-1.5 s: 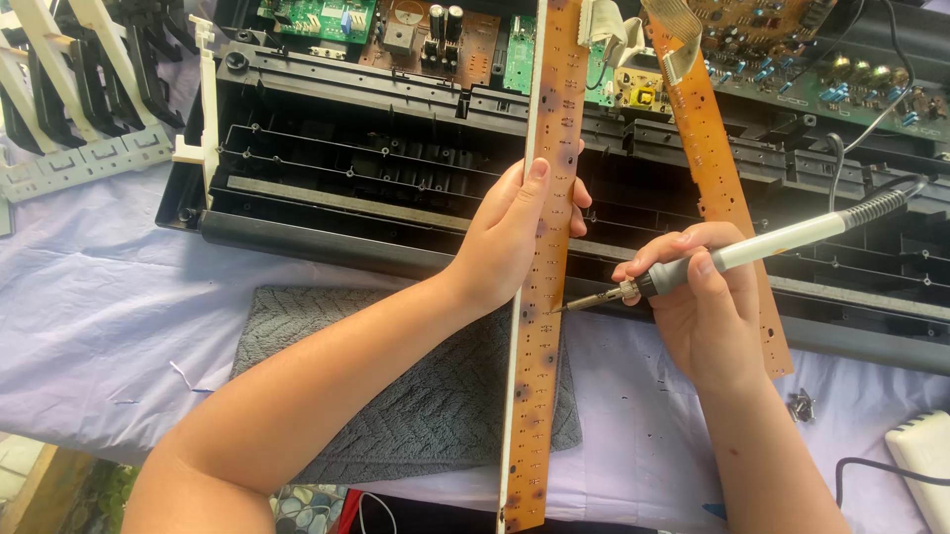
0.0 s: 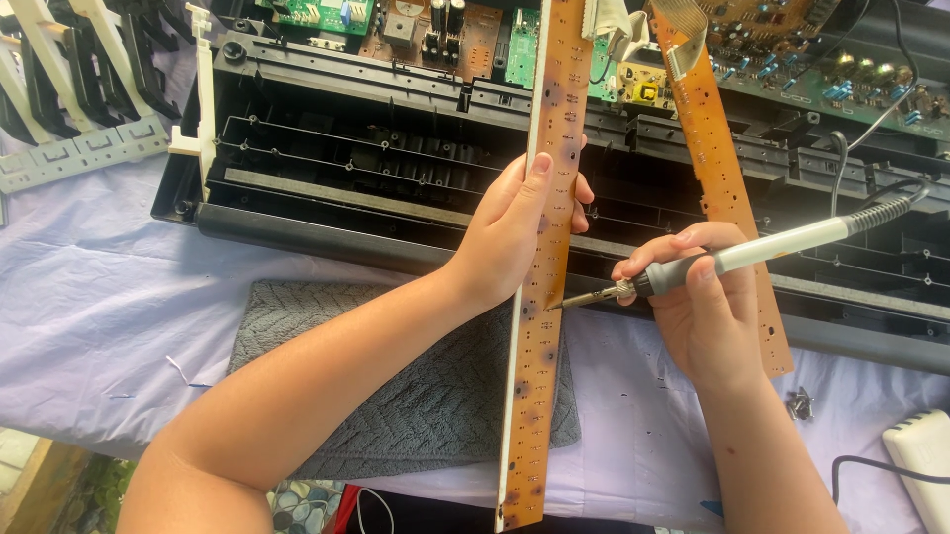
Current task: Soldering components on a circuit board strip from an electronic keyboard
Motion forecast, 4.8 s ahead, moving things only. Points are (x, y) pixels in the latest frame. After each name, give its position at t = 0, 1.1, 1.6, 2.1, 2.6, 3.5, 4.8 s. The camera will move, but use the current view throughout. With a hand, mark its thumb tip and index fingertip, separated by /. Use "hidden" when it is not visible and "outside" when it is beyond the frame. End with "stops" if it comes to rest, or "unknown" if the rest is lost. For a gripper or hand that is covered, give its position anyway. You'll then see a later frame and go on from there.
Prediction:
white and grey soldering iron: (727, 258) (726, 259) (721, 267) (732, 281) (732, 333) (729, 327) (727, 327)
left hand: (536, 153)/(580, 177) (535, 153)/(580, 178) (537, 153)/(579, 174) (534, 154)/(580, 171) (539, 154)/(581, 141) (530, 151)/(577, 170) (530, 152)/(574, 169)
right hand: (709, 264)/(685, 246) (704, 265)/(680, 263) (700, 275)/(675, 270) (698, 287)/(679, 288) (668, 312)/(652, 330) stops

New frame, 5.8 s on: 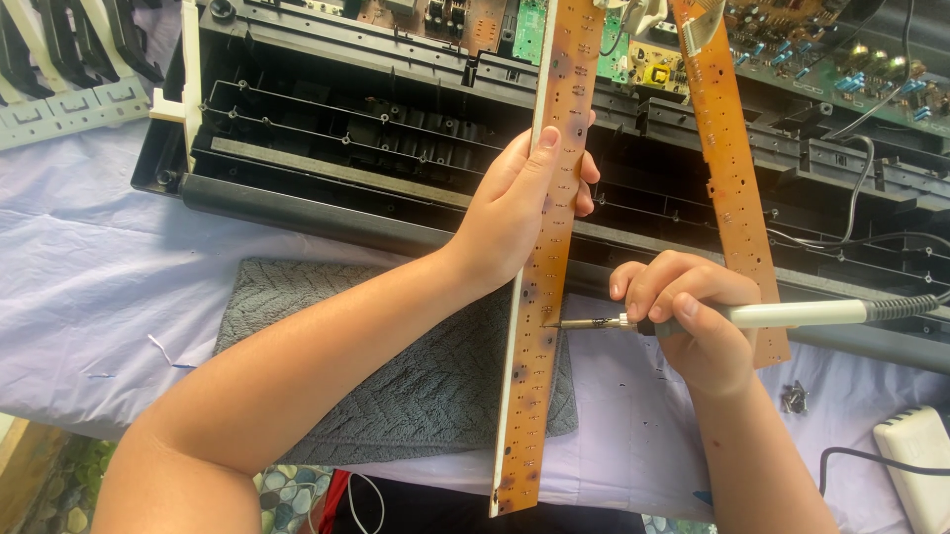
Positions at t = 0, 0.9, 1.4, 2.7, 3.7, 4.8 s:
long orange circuit board strip with white edge: (557, 206) (556, 204) (558, 205) (483, 144) stops
white and grey soldering iron: (732, 316) (724, 316) (720, 313) (667, 312) (641, 313) (637, 316)
left hand: (546, 128)/(589, 154) (545, 130)/(588, 148) (546, 130)/(589, 148) (472, 57)/(513, 76) (475, 53)/(516, 75) (463, 46)/(521, 67)
right hand: (680, 304)/(655, 325) (677, 314)/(652, 342) (668, 311)/(648, 339) (609, 322)/(627, 303) (588, 320)/(592, 302) (575, 334)/(581, 311)

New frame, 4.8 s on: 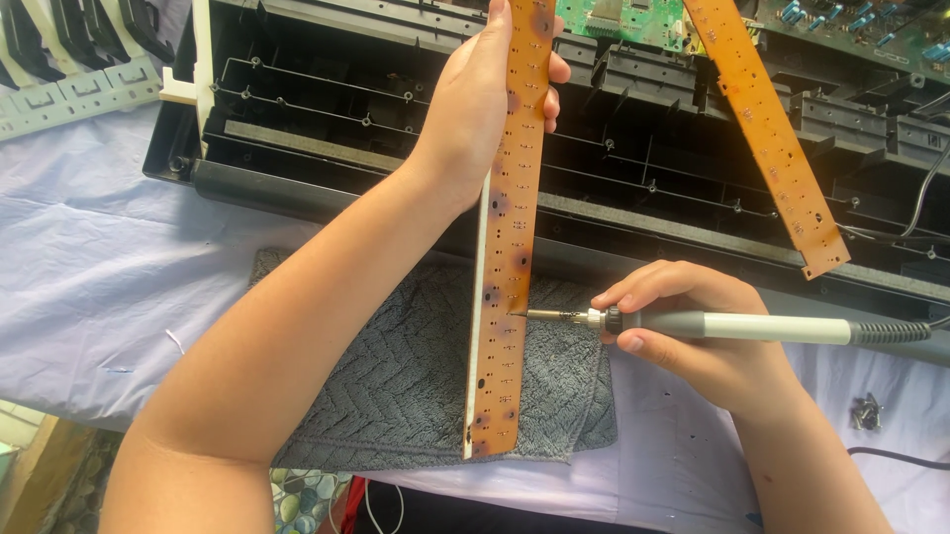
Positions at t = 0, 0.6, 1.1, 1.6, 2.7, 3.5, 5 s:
white and grey soldering iron: (698, 323) (698, 331) (697, 330) (695, 333) (694, 339) (688, 343) (667, 365)
left hand: (501, 6)/(566, 32) (502, 8)/(564, 33) (504, 12)/(563, 32) (504, 12)/(562, 31) (512, 13)/(561, 35) (509, 11)/(562, 38) (519, 18)/(562, 40)
right hand: (622, 341)/(630, 315) (635, 339)/(629, 328) (631, 332)/(625, 326) (634, 325)/(627, 327) (633, 330)/(626, 338) (626, 336)/(620, 349) (602, 370)/(612, 383)

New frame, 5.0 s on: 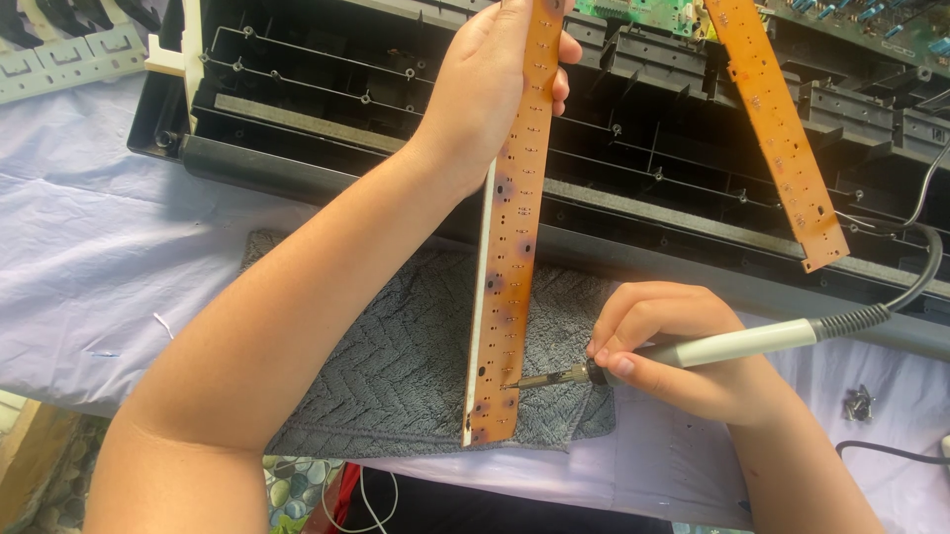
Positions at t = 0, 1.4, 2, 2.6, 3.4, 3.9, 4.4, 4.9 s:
white and grey soldering iron: (674, 355) (683, 392) (687, 390) (681, 424) (649, 492) (675, 400) (670, 367) (679, 443)
left hand: outside/(574, 17) outside/(565, 26) outside/(563, 42) (536, 4)/(560, 48) (536, 2)/(562, 51) stops
right hand: (607, 359)/(617, 372) (617, 393)/(621, 399) (621, 393)/(625, 400) (610, 419)/(615, 421) (574, 462)/(604, 464) (598, 384)/(623, 403) (597, 349)/(620, 383) (607, 412)/(615, 427)

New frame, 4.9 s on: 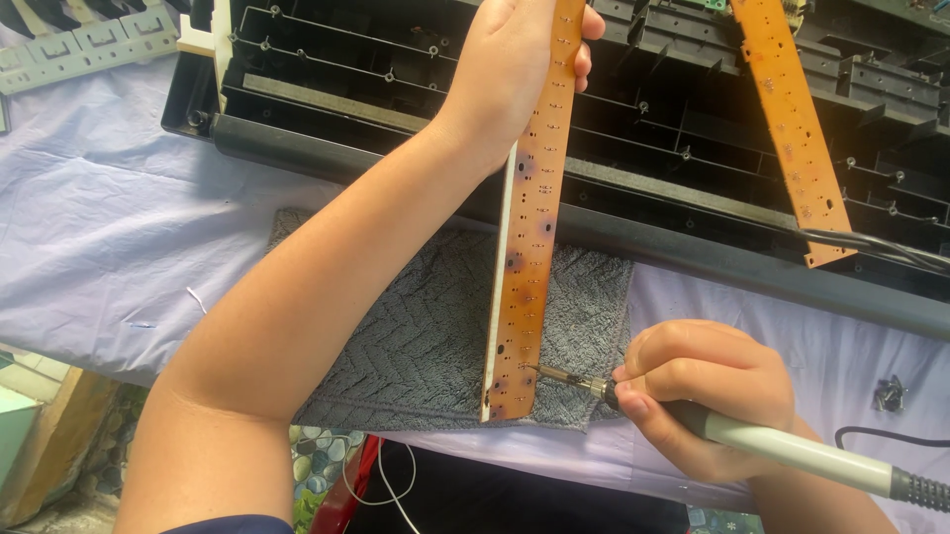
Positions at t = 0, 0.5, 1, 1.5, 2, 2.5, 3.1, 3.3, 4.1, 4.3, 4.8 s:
white and grey soldering iron: (701, 423) (701, 401) (693, 352) (705, 356) (712, 368) (682, 381) (680, 382) (679, 381) (765, 308) (775, 272) (869, 183)
left hand: outside/(590, 29) outside/(589, 25) outside/(593, 34) outside/(591, 32) outside/(594, 30) (569, 12)/(597, 34) (571, 9)/(595, 41) (569, 4)/(598, 33) outside outside outside
right hand: (627, 390)/(635, 406) (628, 372)/(639, 393) (624, 332)/(632, 359) (632, 334)/(639, 360) (637, 346)/(646, 373) (609, 370)/(645, 390) (610, 372)/(643, 390) (609, 374)/(643, 391) (708, 307)/(724, 287) (718, 273)/(737, 240) (824, 174)/(855, 140)

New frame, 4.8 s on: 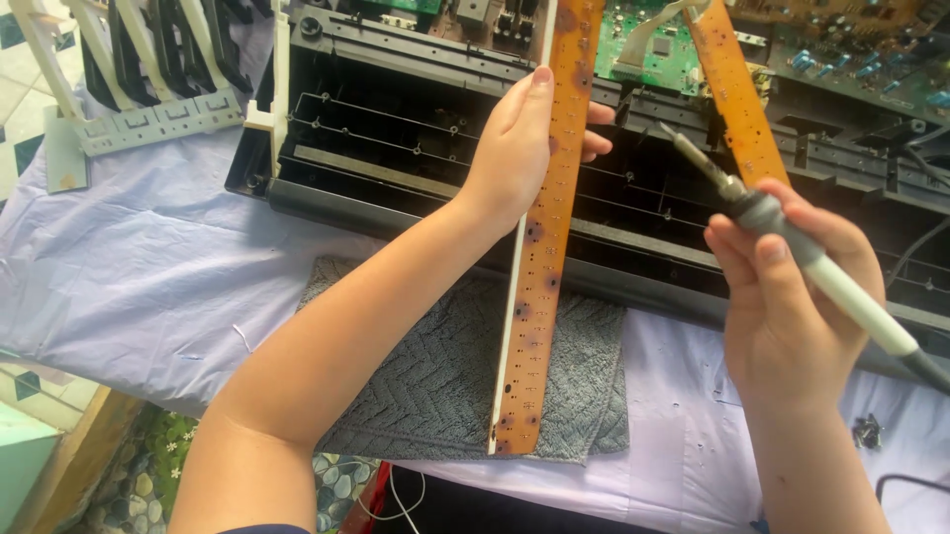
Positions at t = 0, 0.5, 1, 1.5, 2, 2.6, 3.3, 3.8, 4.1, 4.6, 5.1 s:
white and grey soldering iron: (802, 251) (758, 37) (681, 77) (677, 101) (674, 113) (713, 79) outside outside outside outside outside
left hand: (545, 70)/(584, 86) (542, 68)/(585, 101) (539, 67)/(577, 67) (542, 64)/(585, 78) (539, 62)/(588, 95) (541, 52)/(595, 102) (544, 67)/(583, 101) (553, 68)/(593, 108) (553, 70)/(593, 110) (556, 69)/(602, 113) (559, 71)/(600, 115)
right hand: (767, 242)/(788, 216) (726, 8)/outside (643, 45)/(656, 27) (638, 61)/(648, 57) (641, 69)/(645, 74) (678, 45)/(692, 39) outside outside outside outside outside

